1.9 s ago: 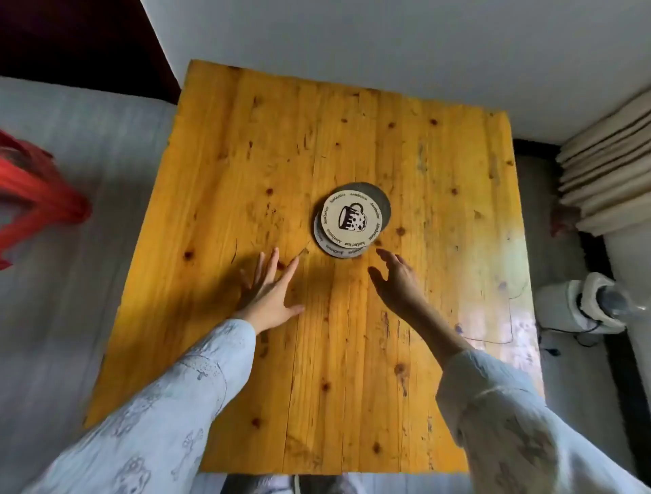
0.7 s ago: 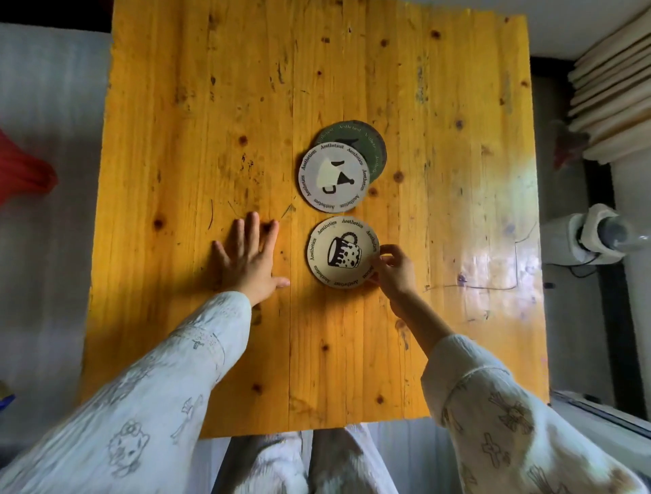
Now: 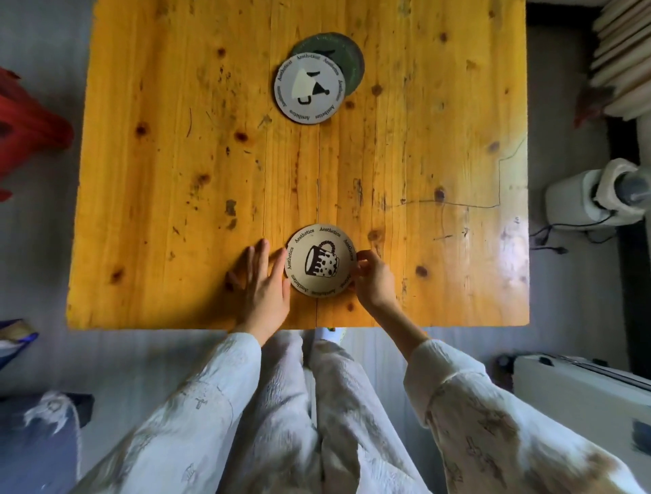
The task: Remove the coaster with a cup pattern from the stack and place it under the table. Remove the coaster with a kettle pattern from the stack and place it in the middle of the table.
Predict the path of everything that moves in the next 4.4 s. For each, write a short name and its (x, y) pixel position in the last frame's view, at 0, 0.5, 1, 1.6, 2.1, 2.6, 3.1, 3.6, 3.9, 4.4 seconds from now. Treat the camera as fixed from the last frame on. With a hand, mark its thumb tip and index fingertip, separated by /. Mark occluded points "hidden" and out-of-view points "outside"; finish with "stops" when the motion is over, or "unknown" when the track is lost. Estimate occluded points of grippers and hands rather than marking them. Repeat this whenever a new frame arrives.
beige coaster with mug pattern: (320, 261) (315, 281) (316, 289) stops
light grey coaster with kettle pattern: (309, 89) (309, 89) (309, 89) (309, 89) (309, 89) (309, 89) (309, 89) (309, 89) (308, 86) (360, 132)
left hand: (286, 277)/(285, 246) (276, 303)/(276, 274) (279, 309)/(282, 266) (282, 297)/(282, 266) (276, 288)/(286, 260) (277, 293)/(292, 264) (267, 250)/(267, 219) (276, 227)/(261, 165) (276, 227)/(258, 161) (270, 222)/(261, 173)
right hand: (359, 265)/(354, 257) (353, 281)/(353, 283) (339, 267)/(334, 251) (345, 274)/(338, 261) (354, 290)/(348, 276) (352, 289)/(348, 280) (358, 245)/(362, 235) (334, 130)/(343, 130) (328, 104)/(329, 108) (383, 138)/(385, 138)

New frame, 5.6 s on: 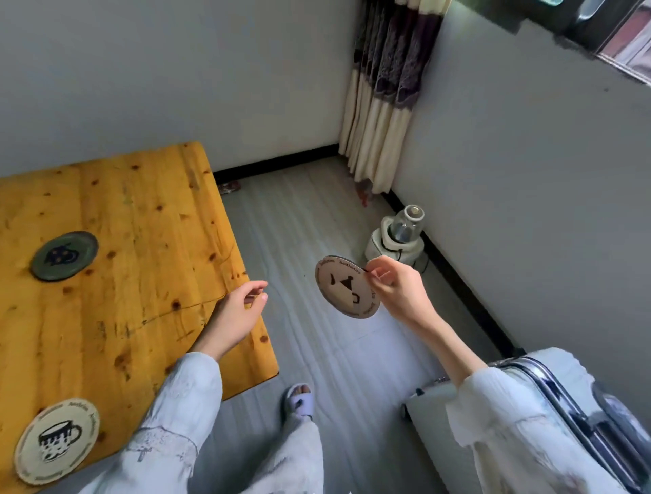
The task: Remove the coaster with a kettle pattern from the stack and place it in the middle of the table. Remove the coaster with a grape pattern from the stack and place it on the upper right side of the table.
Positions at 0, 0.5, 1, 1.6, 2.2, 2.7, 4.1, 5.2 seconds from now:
light grey coaster with kettle pattern: (347, 286) (352, 186) (267, 164) (219, 216) (202, 251) (207, 249) (211, 244) (214, 245)
left hand: (264, 292)/(268, 282) (302, 200)/(303, 197) (237, 189)/(233, 190) (217, 244)/(210, 244) (204, 266)/(180, 264) (213, 263)/(194, 264) (219, 254)/(201, 256) (147, 273)/(83, 282)
right hand: (368, 275)/(362, 273) (364, 171)/(361, 171) (272, 142)/(267, 146) (210, 194)/(207, 199) (194, 227)/(193, 231) (193, 222)/(193, 229) (198, 218)/(200, 230) (82, 242)/(67, 241)

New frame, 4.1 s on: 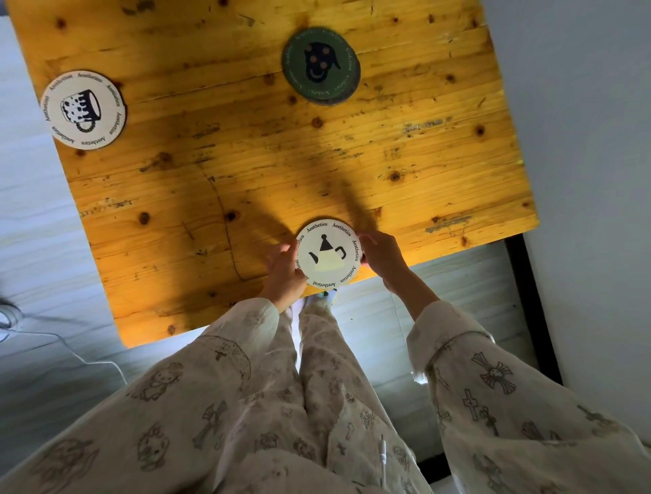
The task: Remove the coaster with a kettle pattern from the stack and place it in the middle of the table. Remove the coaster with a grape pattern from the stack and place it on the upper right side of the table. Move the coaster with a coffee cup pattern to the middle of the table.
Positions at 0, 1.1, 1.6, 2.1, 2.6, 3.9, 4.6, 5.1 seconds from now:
green coaster with dotted teapot pattern: (320, 65) (320, 65) (319, 65) (368, 87) (436, 78) (457, 40) stops
left hand: (294, 274)/(303, 243) (288, 171)/(275, 96) (285, 169)/(272, 89) (312, 143)/(292, 87) (403, 111)/(422, 75) (447, 65)/(446, 32) (356, 131)/(353, 110) (136, 207)/(133, 188)
right hand: (364, 239)/(349, 239) (336, 82)/(344, 62) (317, 73)/(316, 16) (400, 67)/(391, 54) (476, 65)/(472, 53) (465, 72)/(476, 51) (407, 138)/(411, 131) (197, 186)/(207, 171)

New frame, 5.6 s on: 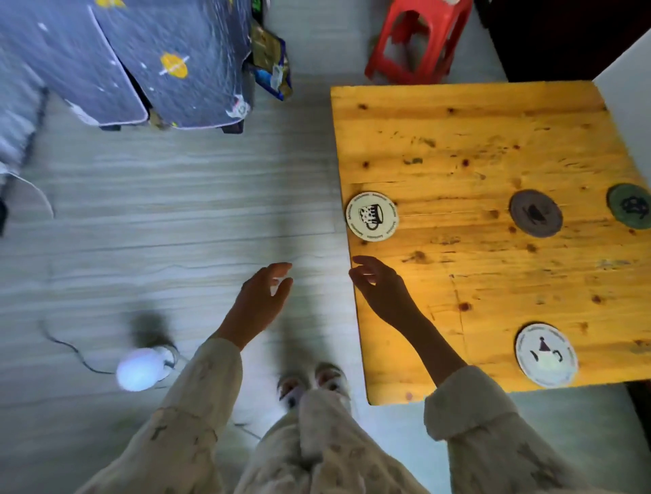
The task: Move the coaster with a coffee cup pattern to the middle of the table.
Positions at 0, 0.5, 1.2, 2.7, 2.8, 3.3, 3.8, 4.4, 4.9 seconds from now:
brown coaster with coffee cup pattern: (535, 213) (535, 213) (535, 213) (535, 213) (535, 213) (535, 213) (533, 218) (504, 172) (491, 131)
left hand: (288, 280)/(290, 264) (274, 124)/(280, 117) outside (550, 18)/(553, 34) (545, 38)/(548, 55) (507, 134)/(544, 153) (500, 139)/(546, 152) (500, 138)/(540, 158) (492, 97)/(507, 112)
right hand: (351, 270)/(351, 258) (329, 127)/(333, 123) outside (532, 40)/(531, 59) (530, 56)/(530, 75) (516, 173)/(521, 191) (541, 203)/(558, 233) (503, 157)/(518, 185) (477, 116)/(490, 138)

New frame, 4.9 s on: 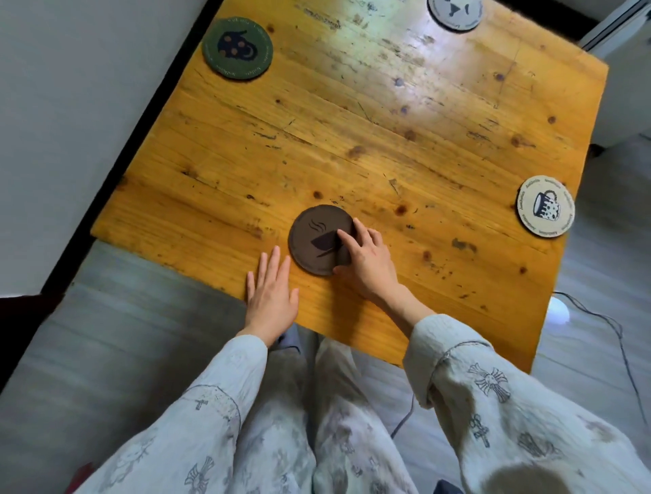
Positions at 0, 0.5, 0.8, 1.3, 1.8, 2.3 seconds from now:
brown coaster with coffee cup pattern: (322, 239) (308, 252) (295, 272) (289, 278) stops
left hand: (296, 285)/(286, 252) (267, 275)/(270, 239) (257, 278)/(267, 245) (251, 282)/(264, 249) (250, 285)/(263, 252) (260, 286)/(268, 252)
right hand: (336, 268)/(342, 227) (331, 236)/(332, 232) (323, 268)/(330, 257) (316, 278)/(326, 263) (316, 275)/(322, 264) (322, 272)/(325, 263)

